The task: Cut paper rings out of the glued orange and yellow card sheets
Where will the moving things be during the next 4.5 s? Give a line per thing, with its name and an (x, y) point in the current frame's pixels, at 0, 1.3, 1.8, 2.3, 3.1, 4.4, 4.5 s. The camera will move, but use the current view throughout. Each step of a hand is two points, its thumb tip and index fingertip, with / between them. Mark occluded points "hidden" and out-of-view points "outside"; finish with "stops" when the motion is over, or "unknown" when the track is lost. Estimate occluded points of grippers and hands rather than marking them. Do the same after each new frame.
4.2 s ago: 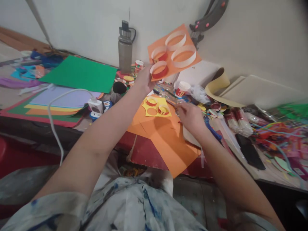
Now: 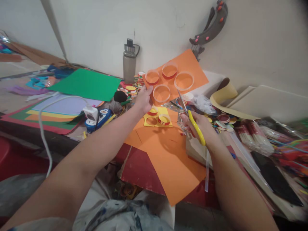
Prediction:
orange card with glued paper rings: (173, 80) (176, 85) (179, 88) (179, 89) (179, 90) (174, 88) (175, 88)
left hand: (153, 80)/(150, 76) (160, 87)/(159, 83) (163, 90)/(163, 89) (164, 90)/(165, 86) (162, 89)/(163, 89) (161, 85)/(159, 79) (161, 86)/(159, 80)
right hand: (178, 114)/(183, 122) (172, 115)/(183, 124) (173, 114)/(184, 125) (174, 114)/(185, 125) (171, 117)/(181, 124) (175, 116)/(182, 125) unknown

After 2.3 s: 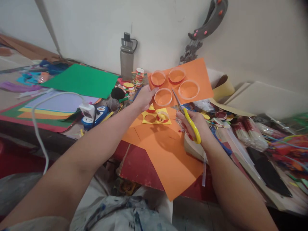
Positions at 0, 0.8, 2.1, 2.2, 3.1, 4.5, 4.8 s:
orange card with glued paper rings: (178, 86) (178, 87) (173, 85) (174, 85) (172, 86) (177, 87) (186, 88)
left hand: (162, 87)/(164, 83) (160, 86)/(161, 86) (159, 82)/(157, 76) (160, 83)/(157, 77) (160, 88)/(160, 87) (159, 83)/(159, 82) (165, 89)/(163, 88)

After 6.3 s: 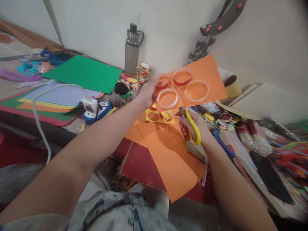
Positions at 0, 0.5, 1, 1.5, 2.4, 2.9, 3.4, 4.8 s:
orange card with glued paper rings: (188, 85) (193, 89) (193, 90) (194, 90) (196, 94) (192, 101) (163, 112) (173, 96)
scissors with yellow and red handles: (187, 115) (190, 117) (190, 117) (191, 118) (191, 123) (193, 123) (192, 115) (195, 109)
left hand: (161, 76)/(165, 78) (168, 85)/(170, 82) (169, 85)/(171, 83) (168, 83)/(171, 84) (170, 91)/(171, 91) (171, 94)/(172, 94) (169, 98)/(170, 98) (162, 85)/(158, 85)
right hand: (173, 116)/(176, 117) (176, 114)/(184, 122) (176, 113)/(185, 124) (176, 114)/(187, 125) (175, 118)/(185, 123) (176, 119)/(185, 126) (182, 114)/(182, 117) (185, 105)/(189, 114)

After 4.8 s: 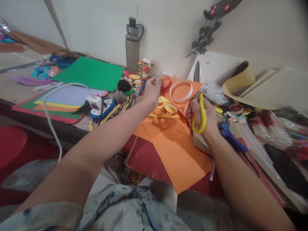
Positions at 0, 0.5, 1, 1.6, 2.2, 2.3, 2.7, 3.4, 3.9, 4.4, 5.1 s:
orange card with glued paper rings: (176, 89) (187, 82) (173, 65) (185, 75) (185, 76) (184, 76) (185, 76) (170, 68) (177, 120) (169, 132) (169, 132)
scissors with yellow and red handles: (199, 101) (226, 94) (210, 99) (192, 106) (192, 105) (192, 105) (191, 104) (211, 98) (231, 90) (223, 91) (210, 95)
yellow card with glued paper rings: (164, 108) (164, 108) (164, 108) (164, 108) (164, 108) (164, 108) (164, 108) (164, 108) (164, 108) (164, 108) (175, 103)
left hand: (164, 78)/(160, 79) (171, 79)/(169, 76) (161, 70)/(157, 65) (172, 80)/(170, 75) (173, 82)/(170, 76) (172, 82)/(170, 76) (171, 81)/(169, 72) (158, 73)/(157, 68) (174, 112)/(174, 106) (169, 96)/(162, 102) unknown
right hand: (188, 97)/(193, 106) (205, 97)/(212, 92) unknown

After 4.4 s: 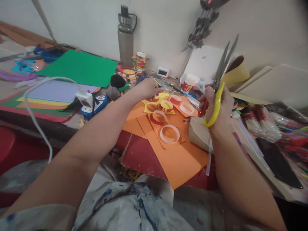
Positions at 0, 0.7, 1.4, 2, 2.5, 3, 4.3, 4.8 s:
scissors with yellow and red handles: (218, 87) (206, 91) (218, 87) (223, 84) (228, 81) (206, 93) (195, 97) (195, 97)
yellow card with glued paper rings: (159, 105) (170, 99) (183, 91) (184, 102) (185, 105) (164, 45) (184, 55) (184, 54)
right hand: (204, 86)/(204, 88) (192, 91)/(194, 91) (203, 87)/(205, 89) (195, 95)/(203, 83) (201, 91)/(208, 83) (193, 90)/(196, 90) (186, 93)/(185, 103) (186, 93)/(186, 105)

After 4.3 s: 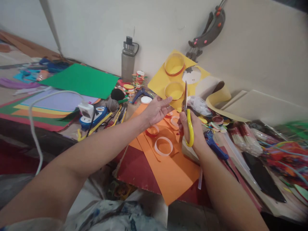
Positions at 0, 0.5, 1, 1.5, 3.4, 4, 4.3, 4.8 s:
scissors with yellow and red handles: (187, 114) (187, 114) (187, 113) hidden (180, 118) (185, 115) (181, 115) (180, 116)
yellow card with glued paper rings: (177, 79) (178, 79) (178, 79) (178, 77) (174, 91) (188, 88) (178, 89) (180, 90)
left hand: (173, 96)/(168, 84) (173, 95)/(169, 84) (173, 95)/(170, 85) (170, 94)/(167, 81) (159, 87)/(161, 80) (160, 84)/(165, 91) (164, 88)/(162, 86) (165, 93)/(164, 91)

